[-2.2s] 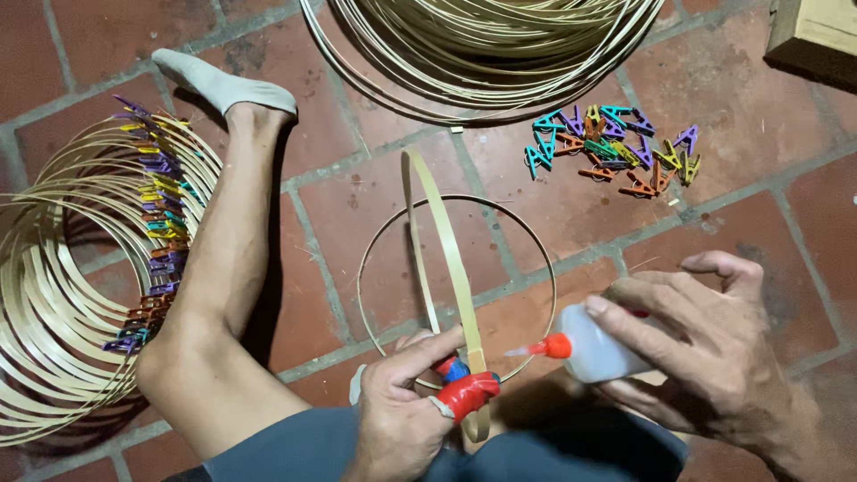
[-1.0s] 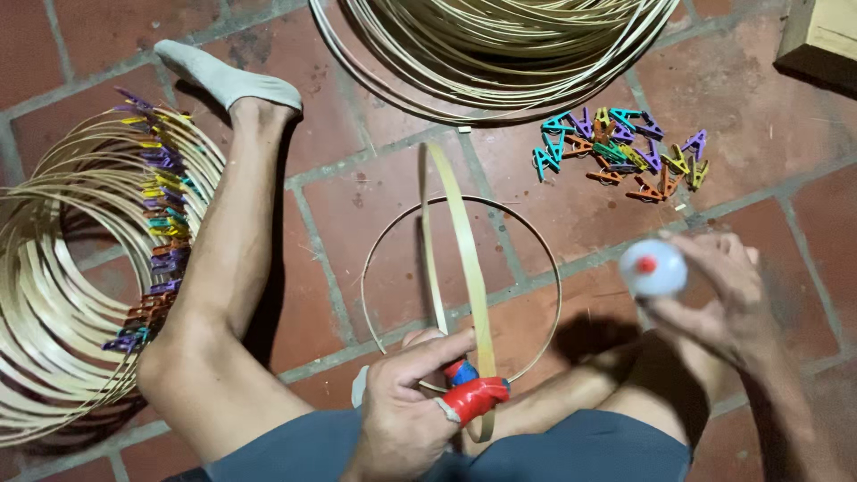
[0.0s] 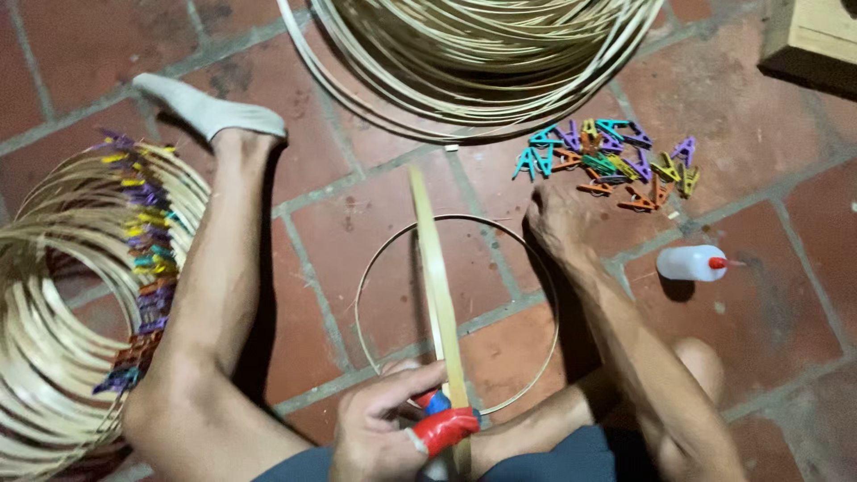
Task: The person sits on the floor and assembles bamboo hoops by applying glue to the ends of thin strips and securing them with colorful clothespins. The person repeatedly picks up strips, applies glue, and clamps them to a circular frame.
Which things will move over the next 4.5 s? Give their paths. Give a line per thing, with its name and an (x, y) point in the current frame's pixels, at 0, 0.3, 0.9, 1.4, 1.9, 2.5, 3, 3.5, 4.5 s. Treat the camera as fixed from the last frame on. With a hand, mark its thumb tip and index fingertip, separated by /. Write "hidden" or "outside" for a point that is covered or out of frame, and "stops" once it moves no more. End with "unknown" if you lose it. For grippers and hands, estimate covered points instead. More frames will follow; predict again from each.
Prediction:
flat bamboo strip hoop: (439, 321) (432, 331) (435, 324) (447, 326) (419, 317) (432, 364) (419, 366) (19, 346) (15, 378)
teal clothespin: (524, 163) (515, 173) (456, 429) (462, 442) (446, 405) outside outside (81, 470) (139, 403)
teal clothespin: (542, 161) (542, 161) (542, 161) (542, 161) (518, 167) (510, 320) (389, 412) outside (149, 392)
left hand: (461, 428)/(452, 373) (464, 424)/(453, 372) (469, 435)/(467, 389) (481, 451)/(487, 402) (416, 449)/(423, 392) (452, 469)/(455, 451) (442, 452)/(439, 428) (146, 469)/(81, 470) (125, 419)/(129, 392)
right hand: (533, 199)/(540, 187) (505, 185)/(534, 176) (537, 412)/(513, 385) (537, 438)/(509, 404) (522, 163)/(530, 156) (553, 291)/(538, 272) (439, 411)/(411, 350) (614, 283)/(612, 279) (509, 204)/(511, 197)

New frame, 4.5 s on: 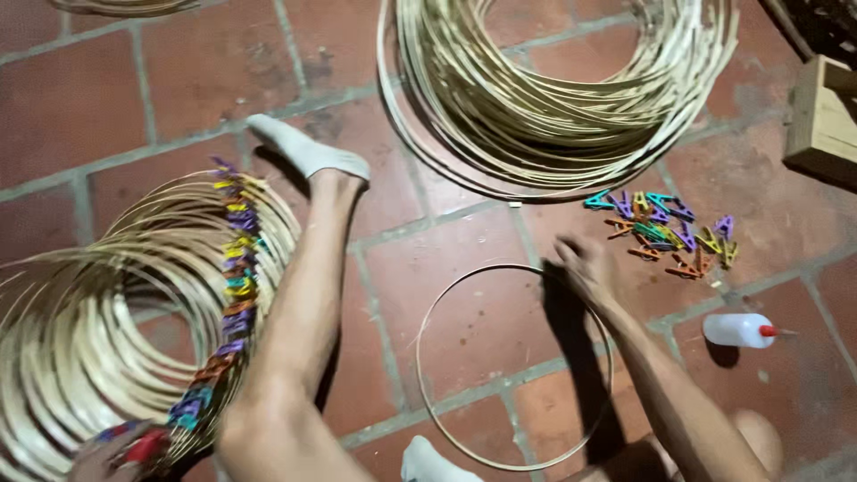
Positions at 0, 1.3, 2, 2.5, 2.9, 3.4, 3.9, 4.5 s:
flat bamboo strip hoop: (74, 382) (247, 391) stops
flat bamboo strip hoop: hidden (466, 381) (483, 423) (503, 407) (518, 389) (554, 352) (550, 351) (548, 347)
thin circular bamboo frame: (514, 367) (514, 367) (514, 367) (550, 304) (538, 338) (558, 352) (548, 355) (544, 355)
teal clothespin: (185, 416) hidden (278, 406) stops
teal clothespin: (193, 406) hidden (283, 393) stops
left hand: (158, 433)/(163, 403) (485, 376)/(493, 374) (403, 304)/(394, 293) (397, 311)/(390, 298) (416, 308)/(413, 295) (451, 315)/(462, 316) (531, 277)/(537, 287) (539, 286)/(545, 286)
right hand: (561, 245)/(562, 239) (684, 281)/(684, 275) (626, 307)/(628, 296) (641, 298)/(640, 294) (625, 296)/(621, 291) (612, 285)/(609, 285) (579, 286)/(576, 285) (569, 284)/(563, 285)

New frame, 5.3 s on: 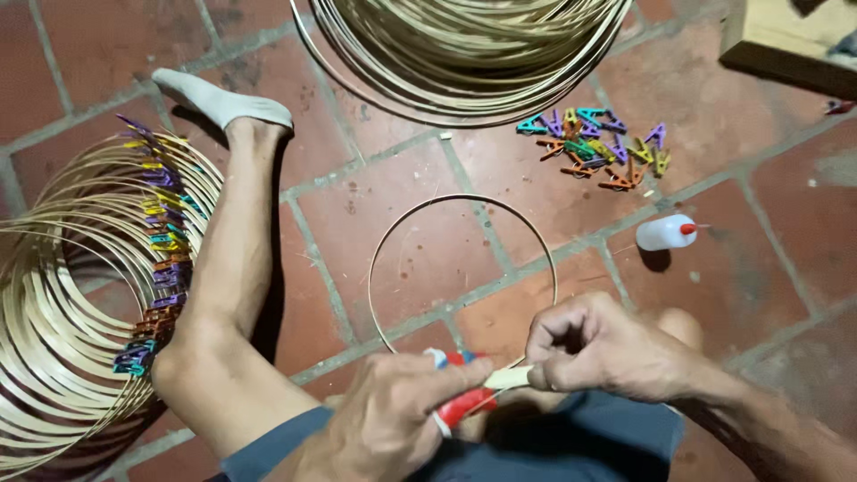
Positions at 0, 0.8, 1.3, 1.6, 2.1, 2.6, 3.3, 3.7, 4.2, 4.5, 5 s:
white glue bottle with red nozzle: (664, 233) (664, 233) (664, 233) (657, 228) (572, 317) (563, 311) (630, 248) (680, 251) (674, 242) stops
flat bamboo strip hoop: (489, 388) (471, 280) (431, 279) (433, 281) (437, 278) (442, 284) (445, 275) (437, 285) (446, 284) (436, 279) (431, 301)
orange clothespin: (616, 179) (616, 179) (616, 179) (616, 179) (616, 179) (616, 179) (616, 179) (616, 179) (630, 185) (611, 217) (581, 270)
left hand: (461, 403)/(487, 365) (507, 419)/(500, 397) (464, 361)/(459, 328) (471, 359)/(463, 319) (481, 370)/(466, 313) (491, 382)/(469, 325) (484, 374)/(469, 319) (458, 386)/(444, 333) (474, 388)/(459, 341) (467, 380)/(452, 338) (459, 390)/(451, 346)
right hand: (536, 386)/(544, 386) (508, 422)/(514, 401) (686, 251)/(717, 232) (639, 241)/(659, 216) (579, 352)/(574, 276) (569, 346)/(546, 280) (628, 282)/(642, 227) (672, 275)/(700, 257) (602, 181)/(606, 184) (590, 234)/(599, 216) (577, 281)/(585, 268)

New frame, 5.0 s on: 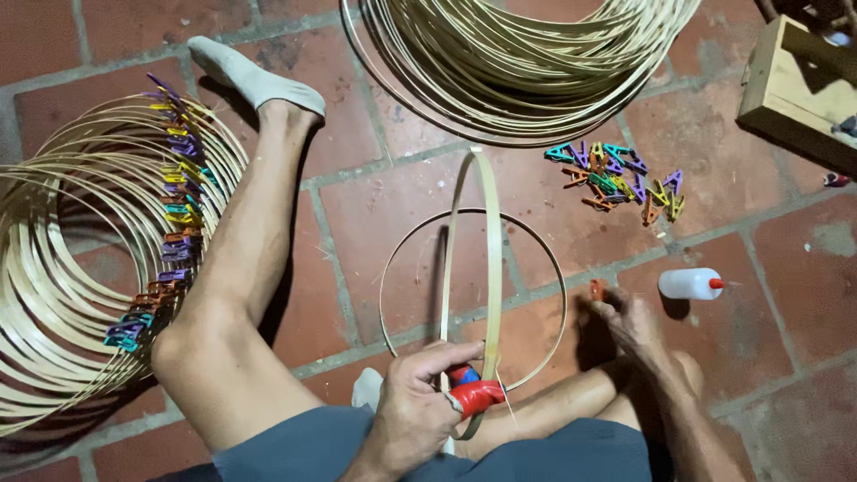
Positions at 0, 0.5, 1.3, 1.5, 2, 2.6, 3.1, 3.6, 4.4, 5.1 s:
flat bamboo strip hoop: (471, 295) (485, 295) (480, 296) (478, 291) (490, 290) (495, 317) (470, 314) outside outside (28, 293)
orange clothespin: (596, 291) (523, 386) (518, 379) (510, 375) (524, 365) (527, 407) (491, 403) outside hidden hidden
orange clothespin: (599, 202) (599, 202) (599, 202) (599, 202) (609, 207) (502, 348) (451, 355) outside hidden hidden
left hand: (490, 389)/(485, 343) (493, 412)/(497, 368) (461, 406)/(471, 371) (437, 390)/(447, 370) (465, 386)/(467, 359) (497, 413)/(495, 391) (466, 405)/(471, 380) outside (67, 351)/(66, 323) (444, 250)/(451, 247)
right hand: (592, 301)/(601, 290) (541, 409)/(508, 368) (610, 275)/(603, 249) (675, 204)/(671, 189) (600, 211)/(599, 212) (500, 343)/(488, 320) (569, 312)/(566, 244) (553, 320)/(552, 312) (533, 303)/(527, 315) (531, 145)/(535, 137)

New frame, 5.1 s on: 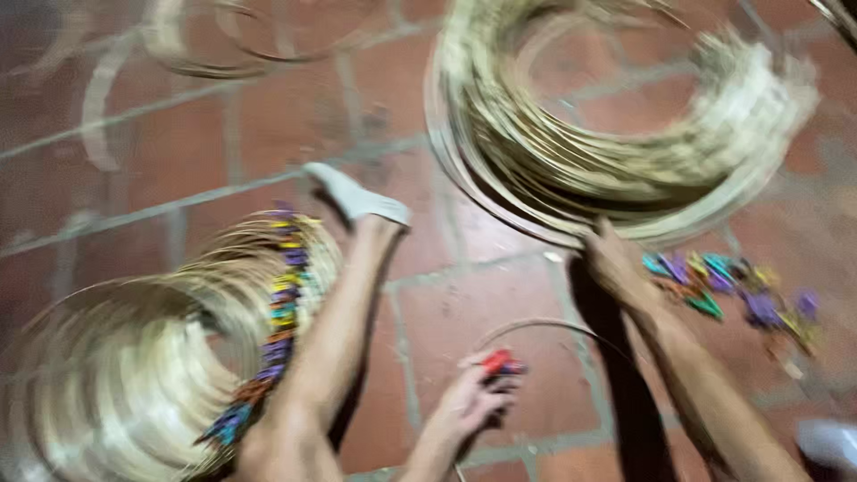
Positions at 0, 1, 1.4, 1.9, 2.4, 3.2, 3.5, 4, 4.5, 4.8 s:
flat bamboo strip hoop: (562, 244) (442, 251) (493, 379) (480, 462) (496, 445) (565, 400) (560, 395) (559, 406) (561, 410) (566, 397)
thin circular bamboo frame: (542, 408) (542, 408) (542, 408) (542, 408) (565, 376) (569, 403) (560, 398) (557, 409) (556, 415) (560, 403)
left hand: (495, 361)/(503, 356) (510, 292)/(523, 288) (502, 376)/(510, 375) (403, 318)/(399, 304) (412, 322)/(407, 310) (468, 340)/(477, 343) (482, 317)/(491, 323) (563, 324)/(572, 326) (562, 331)/(571, 332) (559, 297)/(566, 301)
right hand: (593, 246)/(597, 236) (584, 282)/(568, 265) (718, 315)/(737, 305) (665, 370)/(660, 354) (663, 352)/(663, 337) (631, 339)/(627, 341) (617, 326)/(615, 327) (603, 336)/(601, 334) (601, 338)/(598, 339) (610, 318)/(609, 319)

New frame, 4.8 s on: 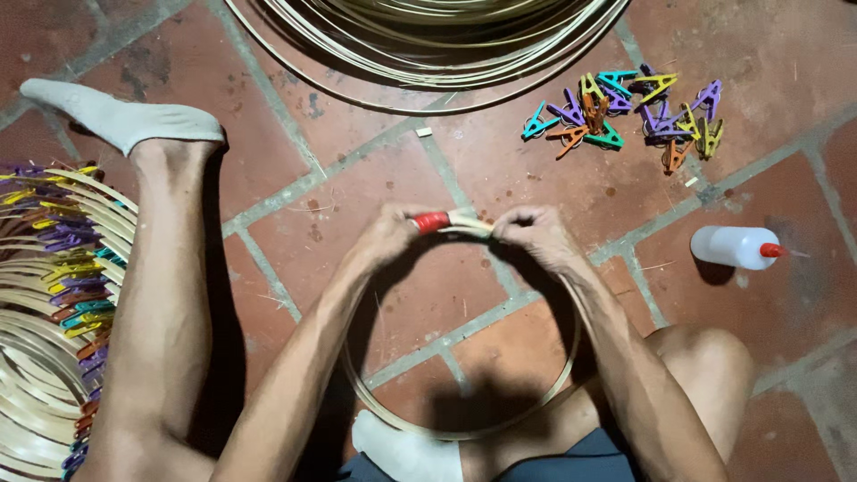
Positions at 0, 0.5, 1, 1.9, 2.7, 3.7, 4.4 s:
white glue bottle with red nozzle: (734, 248) (734, 248) (734, 248) (734, 248) (718, 266) outside (686, 248)
flat bamboo strip hoop: (462, 329) (454, 436) outside (509, 388) (454, 409) (432, 395) (429, 369)
left hand: (438, 222)/(448, 223) (424, 402)/(439, 377) outside outside outside/(493, 465) outside/(482, 472) outside/(450, 447)
right hand: (498, 230)/(498, 231) (524, 386)/(517, 386) outside outside (691, 277)/(728, 246) outside/(580, 455) (664, 270)/(703, 231)

